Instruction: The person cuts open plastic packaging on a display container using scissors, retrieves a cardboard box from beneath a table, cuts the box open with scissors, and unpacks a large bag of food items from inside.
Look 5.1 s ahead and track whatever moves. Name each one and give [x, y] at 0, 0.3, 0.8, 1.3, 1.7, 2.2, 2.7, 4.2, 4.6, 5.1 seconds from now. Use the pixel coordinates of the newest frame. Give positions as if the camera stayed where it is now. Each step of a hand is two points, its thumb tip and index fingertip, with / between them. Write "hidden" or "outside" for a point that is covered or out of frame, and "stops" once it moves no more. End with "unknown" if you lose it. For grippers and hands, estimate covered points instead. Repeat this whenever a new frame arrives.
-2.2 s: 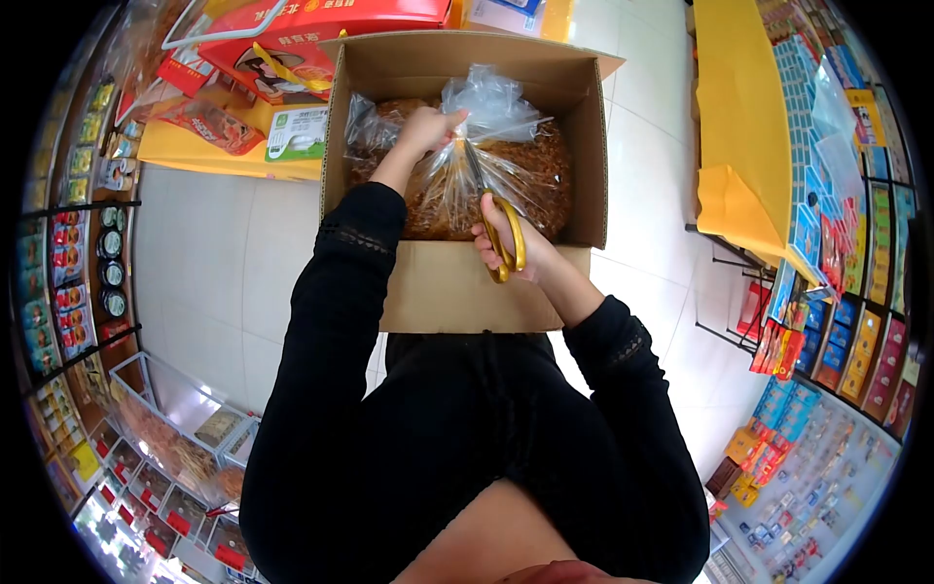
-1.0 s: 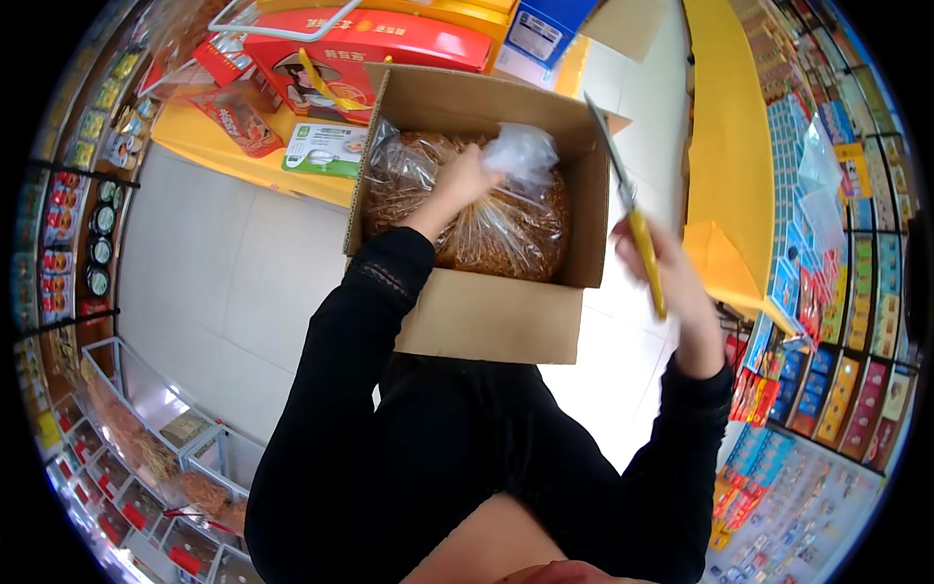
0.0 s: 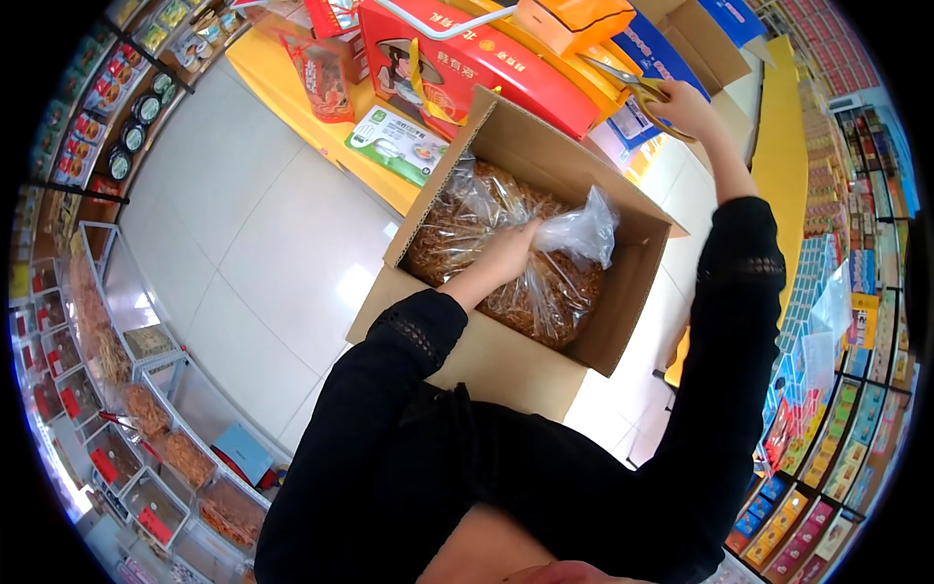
gold-handled scissors: [639, 88] [610, 70] [617, 79] [617, 79] [617, 79] [617, 79] [617, 79] hidden hidden hidden
large clear bag of brown snack strips: [508, 251] [508, 251] [509, 242] [512, 251] [510, 239] [519, 243] [503, 250] [302, 547] [282, 530] [263, 509]
open brown cardboard box: [522, 248] [522, 248] [522, 248] [522, 248] [522, 248] [508, 285] [494, 262] hidden hidden hidden
left hand: [531, 257]/[538, 223] [533, 255]/[537, 220] [543, 247]/[540, 218] [523, 232]/[522, 225] [482, 258]/[478, 255] [406, 269]/[386, 223] [386, 231]/[380, 221] outside/[261, 576] outside/[301, 576] [295, 556]/[291, 549]
right hand: [648, 107]/[657, 101] [629, 83]/[632, 66] [521, 298]/[545, 275] [541, 236]/[550, 225] [537, 232]/[545, 222] [534, 227]/[544, 214] [576, 237]/[565, 227] unknown

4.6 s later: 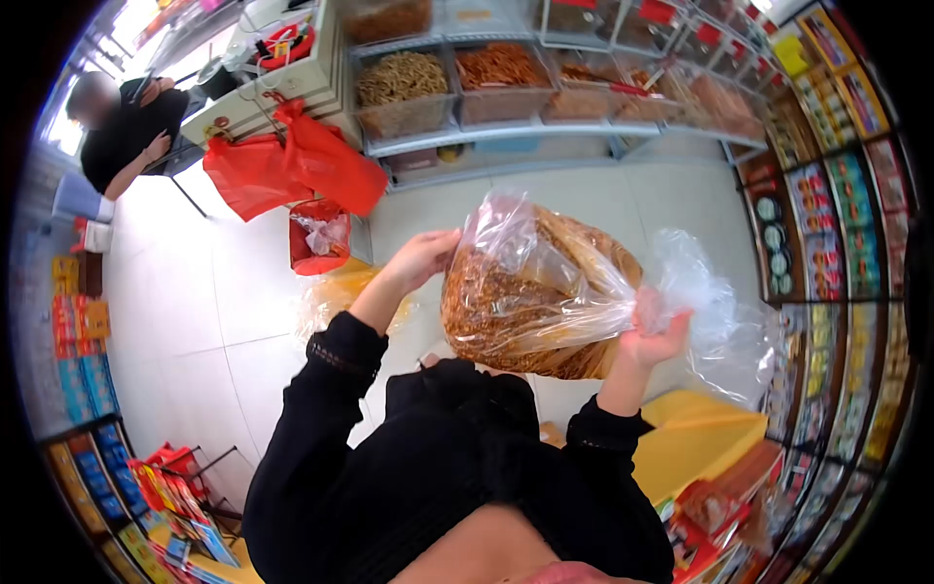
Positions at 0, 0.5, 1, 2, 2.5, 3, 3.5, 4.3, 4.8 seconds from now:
large clear bag of brown snack strips: [540, 292] [540, 190] [490, 226] [474, 253] [484, 251] [481, 248] [476, 255] [471, 262] [469, 265]
left hand: [453, 231]/[467, 240] [471, 219]/[477, 215] [468, 254]/[464, 257] [467, 252]/[455, 256] [497, 232]/[481, 224] [485, 229]/[466, 227] [482, 237]/[463, 235] [477, 239]/[464, 237] [480, 264]/[471, 272]
right hand: [685, 316]/[665, 290] [609, 150]/[595, 154] [517, 177]/[507, 183] [493, 224]/[507, 219] [512, 230]/[515, 229] [512, 223]/[511, 232] [500, 234]/[510, 239] [485, 240]/[483, 246] [501, 256]/[503, 254]

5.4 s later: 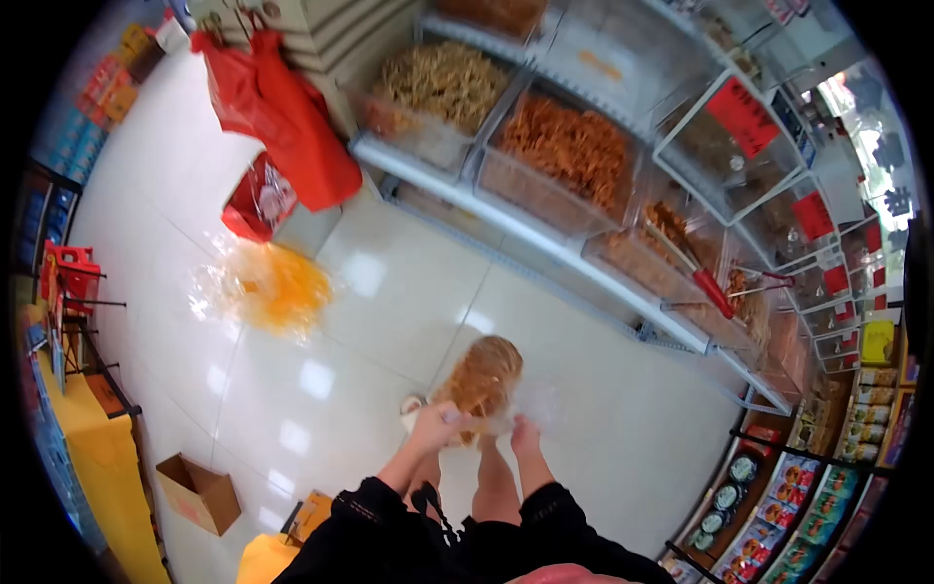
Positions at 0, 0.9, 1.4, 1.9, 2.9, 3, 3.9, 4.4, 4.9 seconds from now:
large clear bag of brown snack strips: [479, 385] [523, 423] [514, 419] [516, 419] [516, 418] [517, 421] [519, 424] [509, 401] [495, 363]
left hand: [467, 416]/[452, 423] [566, 446]/[550, 447] [557, 445]/[541, 448] [559, 444]/[545, 446] [553, 442]/[540, 446] [552, 440]/[539, 444] [557, 445]/[547, 448] [531, 390]/[521, 394] [464, 350]/[454, 344]
right hand: [516, 417]/[522, 411] [556, 452]/[557, 449] [550, 449]/[545, 439] [548, 448]/[541, 439] [549, 447]/[543, 439] [550, 447]/[547, 440] [542, 451]/[546, 446] [536, 430]/[542, 426] [508, 381]/[514, 376]

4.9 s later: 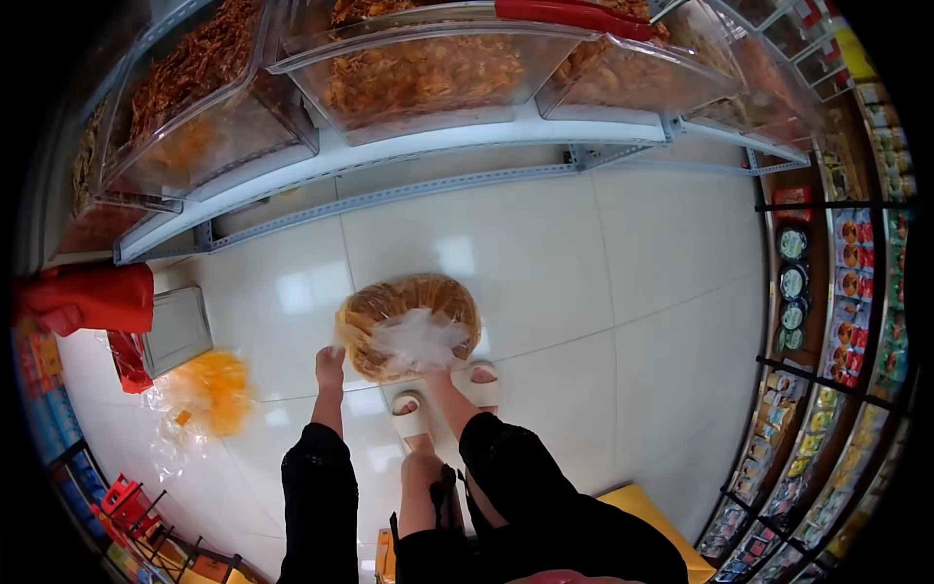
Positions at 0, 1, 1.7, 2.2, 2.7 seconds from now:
left hand: [343, 349]/[333, 348] [500, 484]/[498, 476] [715, 332]/[707, 330] [822, 244]/[815, 236] [823, 274]/[817, 269]
right hand: [415, 349]/[422, 336] [630, 476]/[634, 462] [783, 416]/[775, 413] [809, 319]/[804, 315] [834, 252]/[831, 258]

